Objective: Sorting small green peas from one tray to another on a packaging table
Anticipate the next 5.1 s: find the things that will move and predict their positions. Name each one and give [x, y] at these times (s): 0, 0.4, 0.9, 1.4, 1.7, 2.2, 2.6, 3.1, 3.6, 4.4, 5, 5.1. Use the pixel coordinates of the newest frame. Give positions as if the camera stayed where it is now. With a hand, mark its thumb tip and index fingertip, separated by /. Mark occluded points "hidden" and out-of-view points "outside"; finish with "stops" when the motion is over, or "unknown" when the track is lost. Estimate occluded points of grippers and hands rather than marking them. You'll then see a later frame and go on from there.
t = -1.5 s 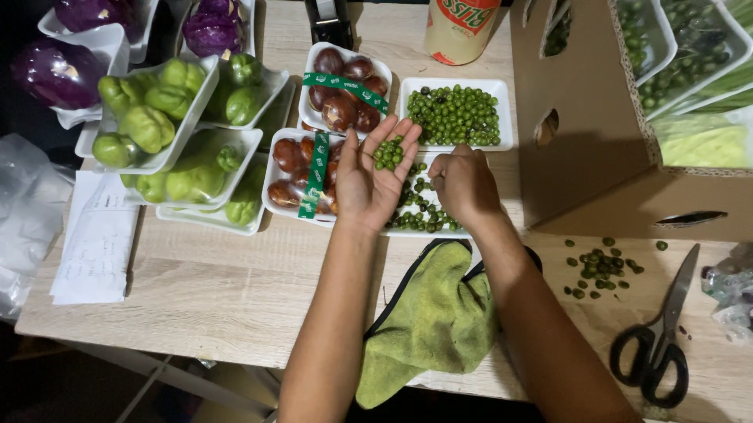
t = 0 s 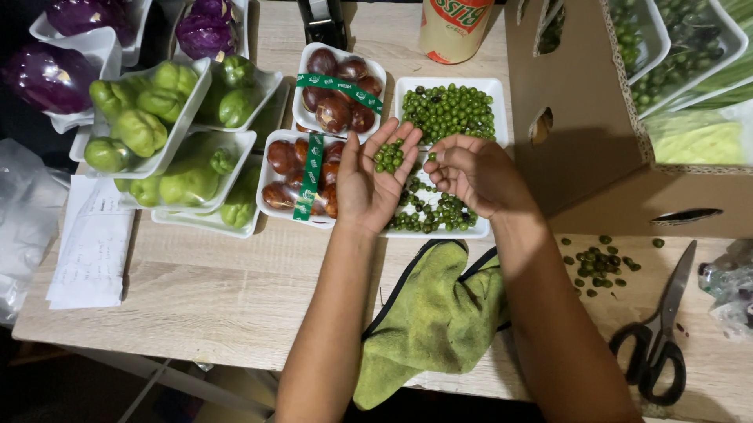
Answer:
handful of small green peas: [388, 156] [402, 162] [407, 165] [389, 159] [389, 159] [388, 159] [390, 160] [391, 161] [390, 161] [394, 161] [388, 158] [388, 159]
left hand: [350, 132]/[395, 122] [368, 136]/[409, 128] [381, 143]/[417, 133] [366, 136]/[399, 126] [365, 135]/[397, 125] [364, 134]/[397, 126] [364, 135]/[398, 126] [365, 135]/[400, 127] [366, 135]/[400, 127] [363, 135]/[402, 125] [350, 135]/[393, 123] [350, 135]/[394, 123]
right hand: [436, 153]/[431, 149] [430, 160]/[431, 147] [448, 151]/[447, 142] [448, 173]/[432, 176] [456, 171]/[442, 172] [462, 175]/[454, 180] [447, 190]/[441, 188] [440, 167]/[432, 160] [454, 164]/[454, 155] [424, 175]/[432, 173] [474, 156]/[463, 152] [465, 167]/[454, 161]

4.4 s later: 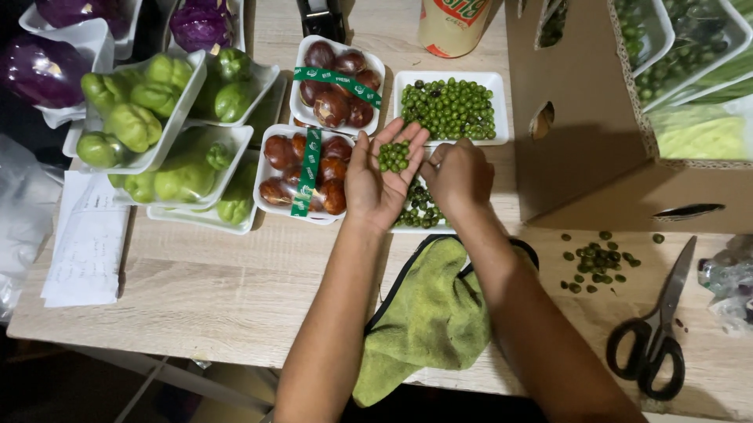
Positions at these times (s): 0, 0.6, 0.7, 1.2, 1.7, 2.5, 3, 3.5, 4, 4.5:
handful of small green peas: [394, 156] [388, 153] [388, 154] [388, 153] [388, 154] [409, 178] [400, 171] [397, 172] [397, 175] hidden
single green pea: hidden hidden hidden hidden [439, 152] [429, 152] [407, 142] [414, 143] [413, 144] hidden
left hand: [363, 130]/[402, 120] [350, 130]/[393, 118] [350, 129]/[394, 118] [349, 129]/[393, 118] [352, 129]/[394, 118] [423, 152]/[428, 149] [402, 139]/[413, 137] [408, 148]/[412, 130] [412, 152]/[411, 134] [421, 159]/[423, 157]
right hand: [424, 171]/[433, 168] [475, 151]/[464, 147] [466, 162]/[455, 156] [443, 159]/[437, 153] [445, 149]/[446, 157] [429, 155]/[424, 145] [428, 216]/[421, 213] [423, 215]/[418, 204] [442, 164]/[440, 150] [447, 154]/[449, 141]

